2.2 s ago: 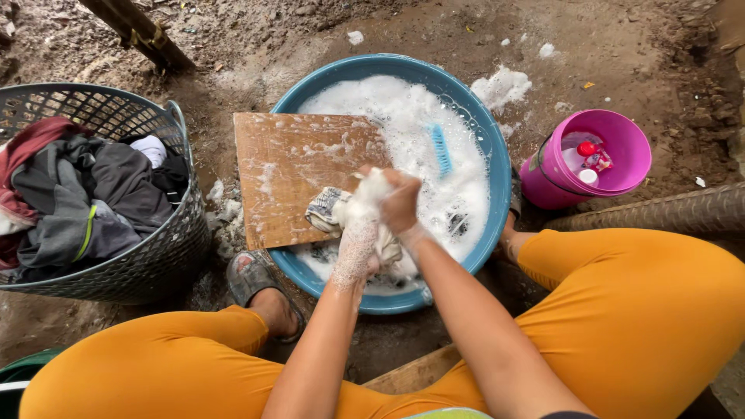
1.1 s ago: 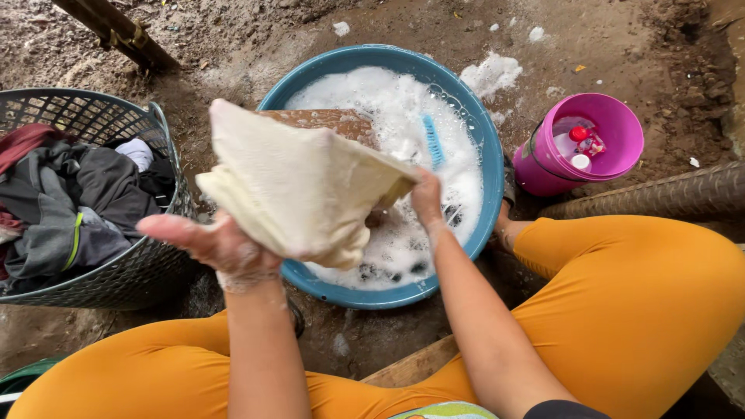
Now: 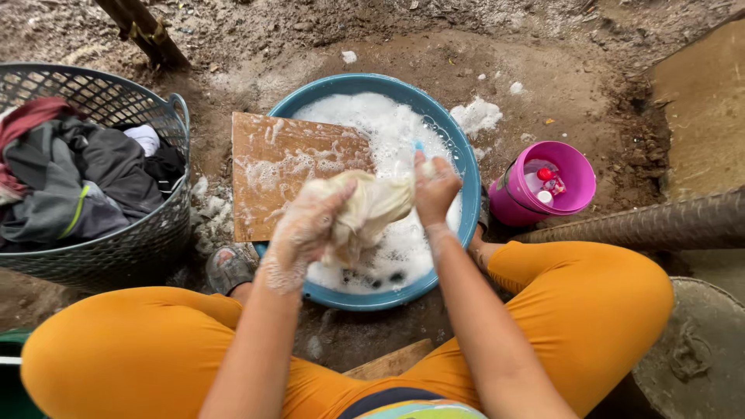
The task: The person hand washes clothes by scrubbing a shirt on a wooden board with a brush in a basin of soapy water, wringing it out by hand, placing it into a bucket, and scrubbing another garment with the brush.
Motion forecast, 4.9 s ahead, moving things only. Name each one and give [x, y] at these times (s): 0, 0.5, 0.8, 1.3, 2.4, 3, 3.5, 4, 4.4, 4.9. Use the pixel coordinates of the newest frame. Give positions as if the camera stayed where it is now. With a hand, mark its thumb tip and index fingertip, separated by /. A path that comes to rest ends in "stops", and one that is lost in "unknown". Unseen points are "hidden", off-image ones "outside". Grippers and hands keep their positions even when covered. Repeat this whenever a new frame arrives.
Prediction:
cream shirt with dark print: [363, 212] [368, 199] [353, 177] [346, 173] [352, 197] [348, 170] [348, 199] [356, 169] [365, 168] [332, 187]
left hand: [347, 182]/[354, 190] [336, 184]/[334, 186] [303, 197]/[355, 165] [311, 150]/[346, 152] [314, 174]/[337, 171] [218, 156]/[303, 129] [366, 177]/[384, 192] [275, 144]/[323, 150] [276, 167]/[360, 139] [295, 161]/[340, 154]
right hand: [418, 152]/[423, 158] [411, 194]/[416, 170] [379, 216]/[374, 205] [366, 193]/[365, 175] [389, 164]/[388, 150] [431, 151]/[427, 134] [342, 184]/[346, 178] [438, 129]/[449, 133] [382, 195]/[378, 184] [343, 203]/[366, 159]

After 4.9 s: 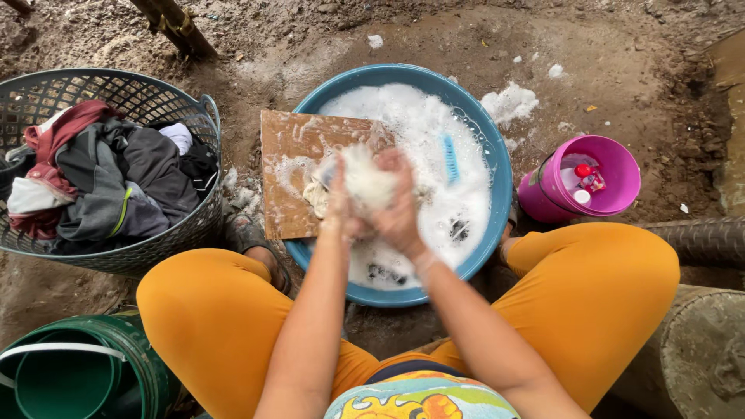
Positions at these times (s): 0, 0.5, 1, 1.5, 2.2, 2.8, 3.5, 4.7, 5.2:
cream shirt with dark print: [359, 184] [354, 195] [372, 176] [384, 187] [403, 198] [411, 192] [397, 206] [399, 206] [438, 178]
left hand: [327, 161]/[365, 156] [381, 177]/[390, 179] [320, 145]/[317, 144] [362, 169]/[356, 149] [347, 201]/[339, 206] [341, 177]/[342, 166] [402, 251]/[401, 239] [394, 268]/[386, 255] [381, 178]/[354, 174]
right hand: [369, 197]/[390, 161] [365, 180]/[370, 186] [448, 146]/[457, 148] [405, 180]/[408, 164] [456, 161]/[466, 141] [489, 162]/[479, 155] [439, 209]/[443, 203] [449, 194]/[446, 191] [579, 47]/[585, 19]

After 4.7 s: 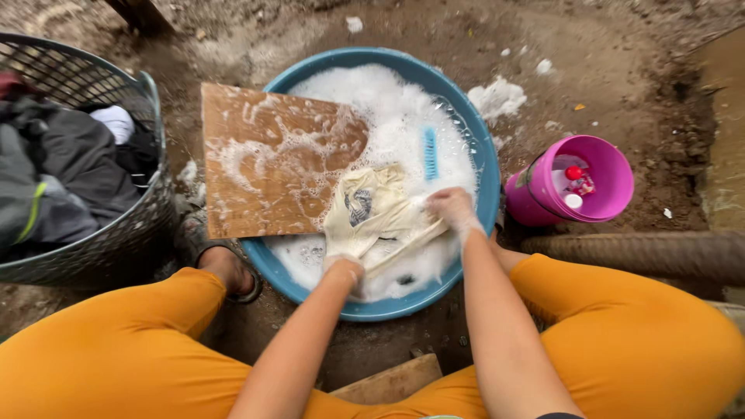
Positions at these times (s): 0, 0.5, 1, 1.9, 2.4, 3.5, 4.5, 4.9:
cream shirt with dark print: [375, 215] [425, 219] [415, 209] [382, 225] [394, 231] [403, 166] [367, 197] [417, 170]
left hand: [366, 288]/[358, 271] [340, 219]/[297, 211] [285, 148]/[228, 117] [356, 263]/[355, 257] [372, 278]/[365, 268] [385, 139]/[405, 134] [397, 231]/[322, 168] [363, 189]/[347, 167]
right hand: [433, 203]/[430, 199] [662, 31]/outside [597, 75]/[599, 36] [401, 239]/[408, 226] [445, 197]/[444, 187] [348, 243]/[382, 182] [387, 174]/[367, 151] [466, 175]/[435, 141]

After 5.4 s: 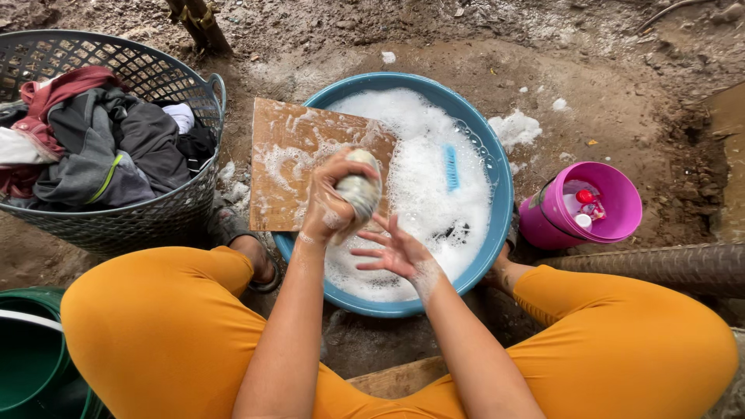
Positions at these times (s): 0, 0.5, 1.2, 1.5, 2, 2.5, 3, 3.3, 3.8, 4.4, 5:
cream shirt with dark print: [359, 190] [393, 221] [383, 213] [406, 193] [381, 199] [390, 203] [405, 202] [391, 196] [430, 175] [404, 238] [443, 233]
left hand: [367, 198]/[370, 176] [377, 198]/[396, 197] [341, 201]/[369, 204] [357, 193]/[361, 165] [381, 177]/[369, 166] [350, 163]/[352, 155] [360, 173]/[370, 157] [393, 177]/[375, 142] [416, 117]/[408, 114] [437, 216]/[449, 201] [433, 238]/[440, 225]
right hand: [394, 216]/[365, 216] [431, 185]/[392, 179] [439, 177]/[419, 176] [473, 186]/[446, 173] [439, 184]/[396, 186] [425, 189]/[423, 197] [444, 188]/[437, 190] [429, 182]/[406, 187] [477, 159]/[499, 185] [356, 310]/[363, 304] [351, 302]/[352, 293]

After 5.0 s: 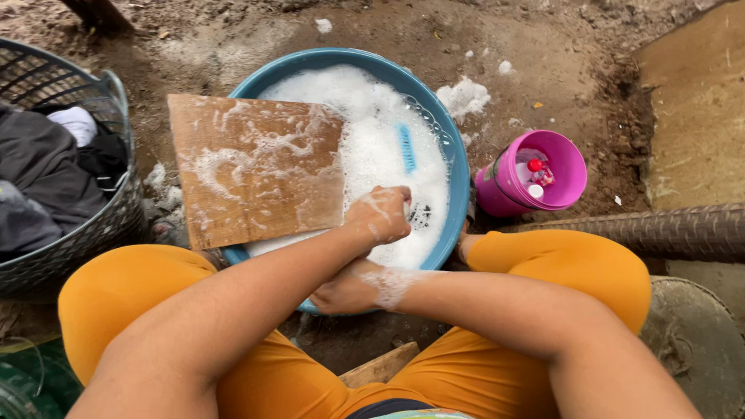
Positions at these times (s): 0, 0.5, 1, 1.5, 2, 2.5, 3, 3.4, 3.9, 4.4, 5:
cream shirt with dark print: [405, 212] [370, 112] outside outside outside outside outside outside hidden hidden hidden
black garment with white stripes: hidden hidden hidden hidden hidden hidden hidden hidden hidden [350, 269] [384, 250]
left hand: [395, 217]/[402, 204] [186, 135]/[186, 104] outside outside outside outside outside [25, 336]/outside [349, 259]/[338, 239] [344, 244]/[345, 239] [345, 237]/[342, 239]
right hand: [319, 292]/[319, 283] [410, 59]/[428, 75] outside outside outside outside outside [84, 316]/[62, 313] [392, 241]/[399, 232] [345, 252]/[349, 250] [424, 211]/[453, 225]

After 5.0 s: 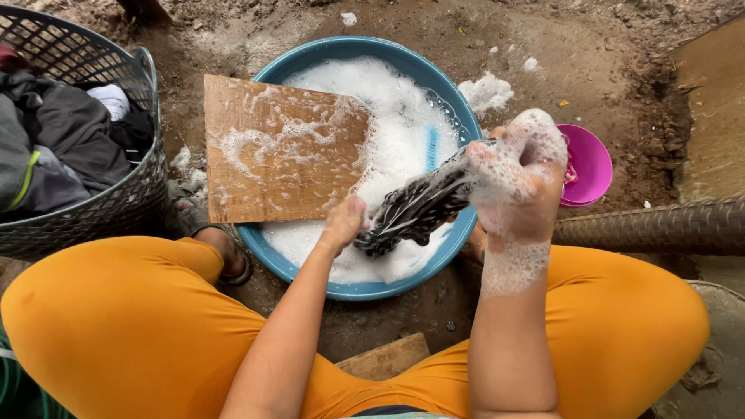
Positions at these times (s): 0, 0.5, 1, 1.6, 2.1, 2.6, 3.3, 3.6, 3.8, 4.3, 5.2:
black garment with white stripes: [413, 209] [419, 189] [397, 187] [335, 180] [331, 168] [343, 195] [372, 163] [383, 160] [388, 167] [395, 162] [367, 179]
left hand: [367, 204]/[363, 207] [398, 215]/[383, 187] [374, 183]/[373, 172] [305, 144]/[314, 116] [262, 142]/[265, 115] [336, 175]/[350, 181] [295, 142]/[267, 124] [275, 154]/[244, 120] [265, 153]/[228, 121] [262, 153]/[230, 110] [399, 239]/[375, 217]
right hand: [478, 143]/[511, 157] [468, 143]/[489, 140] [469, 143]/[478, 127] [388, 183]/[376, 180] [397, 177]/[397, 170] [335, 198]/[328, 180] [494, 144]/[502, 136] [519, 128]/[538, 127] [541, 129]/[563, 127] [563, 115]/[589, 120] [465, 108]/[459, 126]

